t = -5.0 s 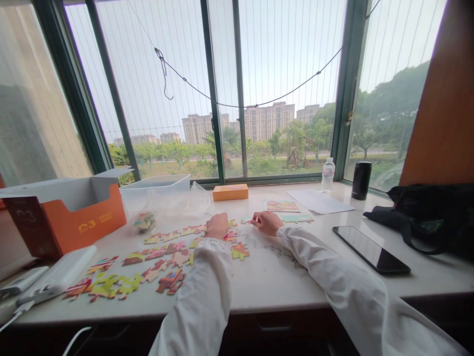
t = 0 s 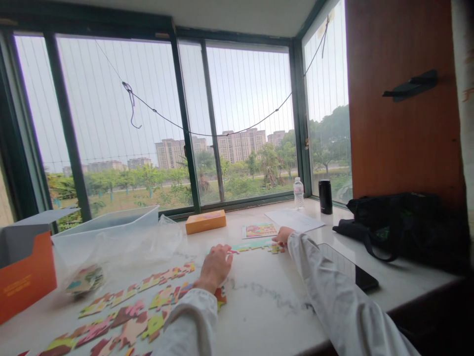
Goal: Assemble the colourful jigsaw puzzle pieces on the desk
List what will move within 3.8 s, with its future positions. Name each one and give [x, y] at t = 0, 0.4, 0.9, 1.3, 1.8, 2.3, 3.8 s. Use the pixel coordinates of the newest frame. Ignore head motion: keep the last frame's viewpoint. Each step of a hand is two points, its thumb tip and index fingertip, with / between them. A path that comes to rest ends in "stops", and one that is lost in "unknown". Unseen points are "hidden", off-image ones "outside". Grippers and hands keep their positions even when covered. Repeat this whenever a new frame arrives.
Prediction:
yellow and pink jigsaw piece: [188, 267] [188, 267] [188, 267] [188, 267] [188, 267] [187, 270] [286, 255]
left hand: [230, 254]/[231, 251] [228, 253]/[230, 251] [193, 261]/[199, 257] [209, 277]/[210, 265] [180, 274]/[184, 261] [185, 279]/[186, 261] [282, 262]/[280, 259]
right hand: [273, 243]/[279, 243] [273, 242]/[278, 239] [232, 258]/[233, 254] [229, 268]/[230, 266] [226, 271]/[226, 270] [221, 273]/[222, 273] [280, 247]/[284, 246]

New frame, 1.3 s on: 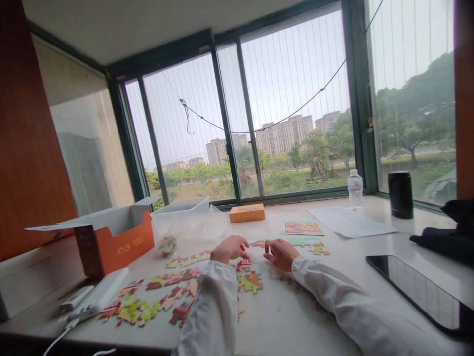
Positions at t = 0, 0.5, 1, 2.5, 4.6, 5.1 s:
yellow and pink jigsaw piece: [231, 247] [231, 247] [230, 250] [329, 255] [321, 254] [320, 253]
left hand: [248, 259]/[249, 249] [225, 251]/[228, 242] [228, 256]/[230, 242] [324, 261]/[322, 257] [323, 260]/[323, 258] [322, 258]/[318, 249]
right hand: [266, 255]/[267, 253] [263, 257]/[263, 256] [258, 258]/[259, 258] [324, 245]/[328, 245] unknown

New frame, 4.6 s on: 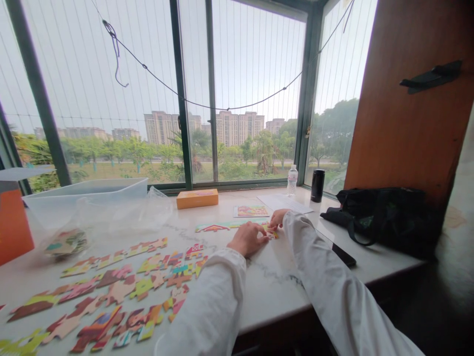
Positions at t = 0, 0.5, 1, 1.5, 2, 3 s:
left hand: [269, 239]/[269, 237] [269, 238]/[266, 230] [269, 238]/[265, 231] [255, 225]/[258, 225] [236, 201]/[233, 203] [151, 255]/[158, 238]

